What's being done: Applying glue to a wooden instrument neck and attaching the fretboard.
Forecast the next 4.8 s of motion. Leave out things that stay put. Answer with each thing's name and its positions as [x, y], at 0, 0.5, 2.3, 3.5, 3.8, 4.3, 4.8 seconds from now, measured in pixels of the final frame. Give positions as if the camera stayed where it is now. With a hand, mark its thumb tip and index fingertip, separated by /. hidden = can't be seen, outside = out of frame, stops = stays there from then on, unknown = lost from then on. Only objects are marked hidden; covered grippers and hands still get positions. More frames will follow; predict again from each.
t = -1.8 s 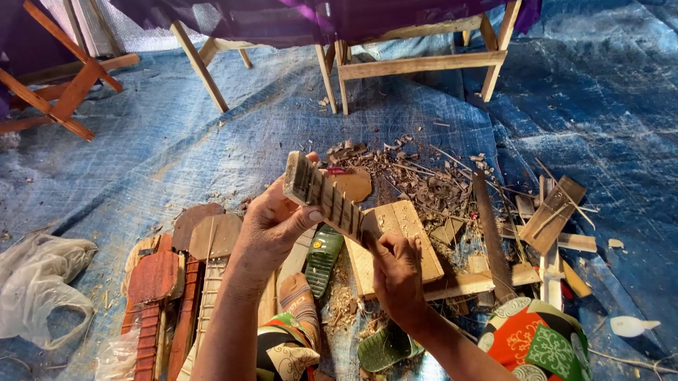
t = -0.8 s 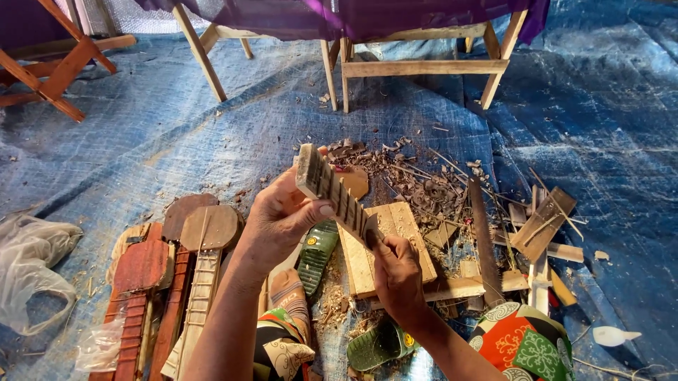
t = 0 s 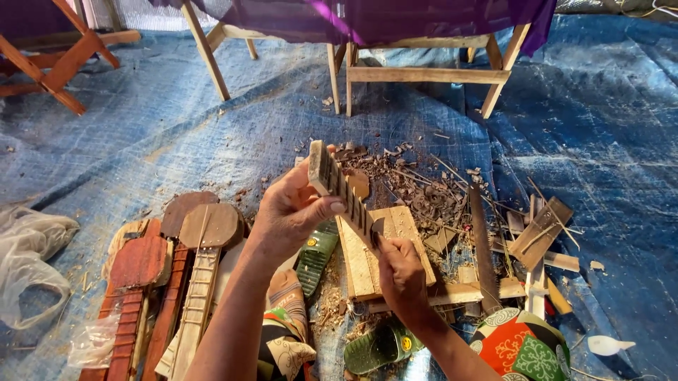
fretted wooden instrument neck: [351, 207] [355, 210] [404, 209] [394, 215] [394, 211] [391, 225] [392, 238]
reddish-brown sandpaper piece: [377, 230] [408, 242] [389, 278] [387, 285] [392, 283] [398, 286] [425, 273]
left hand: [337, 208]/[335, 154] [344, 206]/[337, 151] [87, 321]/[50, 273] unknown
right hand: [379, 250]/[374, 242] [416, 255]/[402, 246] [379, 255]/[390, 238] [372, 264]/[385, 235] [378, 262]/[390, 226] [384, 263]/[391, 224] [438, 258]/[488, 193]

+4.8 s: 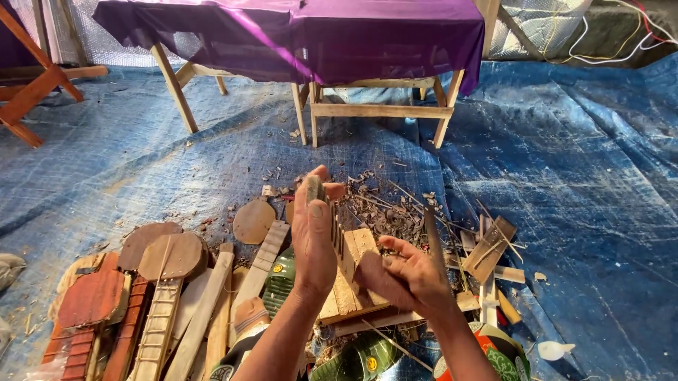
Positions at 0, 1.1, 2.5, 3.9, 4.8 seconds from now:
fretted wooden instrument neck: [339, 239] [329, 223] [320, 225] stops
reddish-brown sandpaper piece: [379, 277] [351, 241] stops
left hand: [314, 197]/[319, 165] [294, 190]/[315, 162] [280, 187]/[305, 159] [275, 187]/[308, 161] [285, 188]/[315, 158]
right hand: [389, 263]/[428, 205] [350, 254]/[346, 240] [354, 258]/[345, 246] [348, 251]/[342, 240] [350, 254]/[342, 236]

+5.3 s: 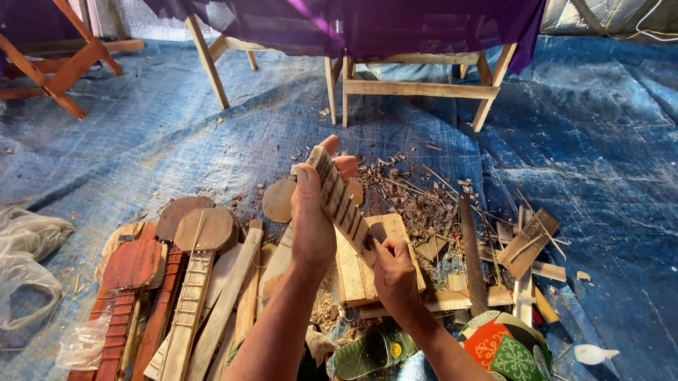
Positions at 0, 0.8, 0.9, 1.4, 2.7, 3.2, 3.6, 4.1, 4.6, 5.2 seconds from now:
fretted wooden instrument neck: [347, 214] [340, 217] [337, 216] [333, 209] [356, 217] [356, 212] [348, 206] stops
reddish-brown sandpaper piece: [377, 234] [382, 233] [393, 240] [365, 235] [400, 250] [378, 235] [373, 232] stops
left hand: [302, 169]/[334, 139] [279, 164]/[313, 139] [273, 161]/[305, 136] [277, 162]/[307, 138] [289, 161]/[335, 143] [298, 166]/[344, 144] [295, 163]/[340, 143] [290, 164]/[334, 145] stops
right hand: [376, 251]/[370, 239] [387, 252]/[378, 239] [396, 244]/[392, 233] [363, 258]/[362, 239] [405, 238]/[401, 229] [372, 256]/[376, 234] [370, 256]/[367, 230] [368, 251]/[370, 232] [367, 257]/[363, 233] [367, 254]/[361, 235]

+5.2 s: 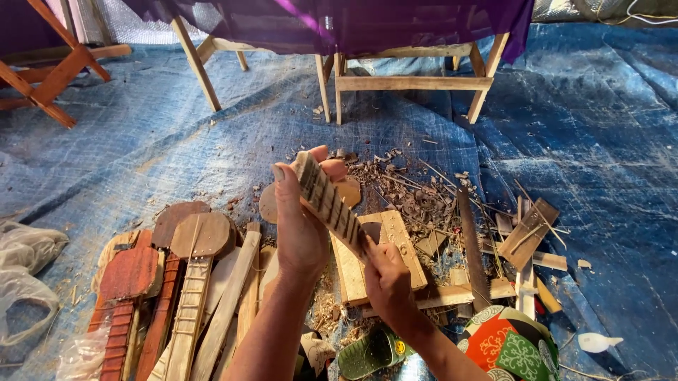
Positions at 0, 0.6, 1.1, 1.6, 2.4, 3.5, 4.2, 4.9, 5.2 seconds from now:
fretted wooden instrument neck: [339, 217] [340, 220] [328, 222] [315, 219] [367, 240] [376, 275] [388, 277] [387, 255] [387, 255]
reddish-brown sandpaper piece: [371, 233] [372, 234] [384, 257] [381, 268] [645, 368] [571, 371] [577, 342] [420, 268] [406, 274]
small white glue bottle: [595, 343] [595, 343] [595, 343] [595, 343] [595, 343] [608, 360] [608, 315] [409, 241] [398, 250]
tiny white glue cap: [618, 340] [618, 340] [618, 340] [618, 340] hidden [629, 357] [629, 307] [394, 221] [380, 225]
left hand: [280, 174]/[326, 150] [277, 169]/[325, 146] [249, 171]/[293, 146] [231, 179]/[262, 143] [290, 143]/[323, 151] [338, 188]/[352, 201] [344, 202]/[347, 210] [399, 238]/[401, 218] [383, 238]/[387, 229]
right hand: [363, 257]/[357, 238] [367, 250]/[362, 230] [398, 263]/[382, 254] [393, 276]/[380, 262] outside [587, 355]/[620, 372] [596, 319]/[614, 322] [412, 253]/[404, 235] [402, 261]/[393, 240]

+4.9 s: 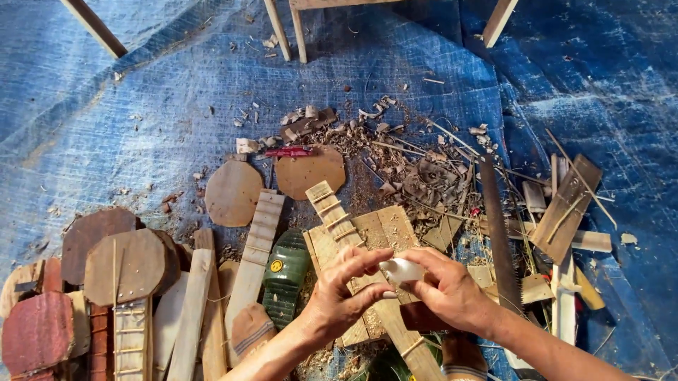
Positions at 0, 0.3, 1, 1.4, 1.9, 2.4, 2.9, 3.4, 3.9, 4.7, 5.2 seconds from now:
reddish-brown sandpaper piece: [422, 315] [401, 320] [398, 291] hidden hidden hidden hidden [403, 281] hidden hidden hidden
small white glue bottle: [404, 271] [389, 278] [385, 261] [379, 260] [378, 257] [377, 257] [377, 255] [391, 251] [388, 249] [392, 248] [394, 246]
tiny white glue cap: [383, 266] [364, 270] hidden hidden hidden hidden hidden hidden hidden hidden hidden
left hand: [392, 295]/[393, 253] [367, 276]/[372, 263] [366, 320]/[354, 323] [357, 320]/[349, 323] [357, 319]/[350, 322] [355, 327]/[351, 322] stops
right hand: [409, 289]/[396, 261] [394, 296]/[381, 264] [396, 269]/[381, 247] [388, 263]/[381, 248] [378, 258]/[380, 246] [388, 256]/[380, 244] [389, 259]/[377, 240] [401, 256]/[389, 240] [397, 251]/[388, 239] [403, 253]/[390, 235] [405, 250]/[393, 236]

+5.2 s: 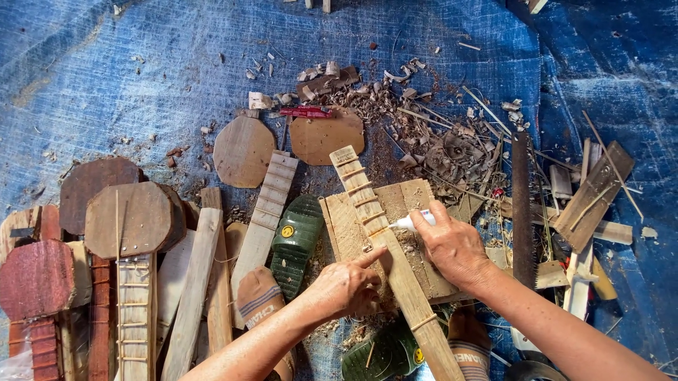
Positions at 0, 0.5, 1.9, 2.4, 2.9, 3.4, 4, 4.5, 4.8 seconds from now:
reddish-brown sandpaper piece: hidden hidden hidden [431, 266] [419, 299] [417, 307] [416, 314] [543, 310] [596, 348]
small white glue bottle: [415, 220] [414, 221] [414, 220] [420, 229] [408, 259] [407, 265] [407, 274] [561, 274] [626, 327]
tiny white glue cap: hidden hidden [383, 275] [372, 256] [366, 243] [374, 250] [384, 261] [600, 276] [667, 336]
left hand: [369, 297]/[367, 292] [369, 298]/[365, 293] [387, 289]/[385, 280] [376, 259]/[380, 255] [367, 249]/[372, 238] [380, 258]/[382, 248] [396, 277]/[395, 239] [391, 312]/[388, 303] [376, 338]/[369, 338]
right hand: [430, 227]/[418, 210] [431, 226]/[418, 209] [428, 226]/[418, 208] [430, 240]/[420, 215] [414, 275]/[407, 245] [413, 281]/[406, 252] [411, 289]/[406, 262] [555, 291]/[565, 277] [620, 331]/[635, 334]

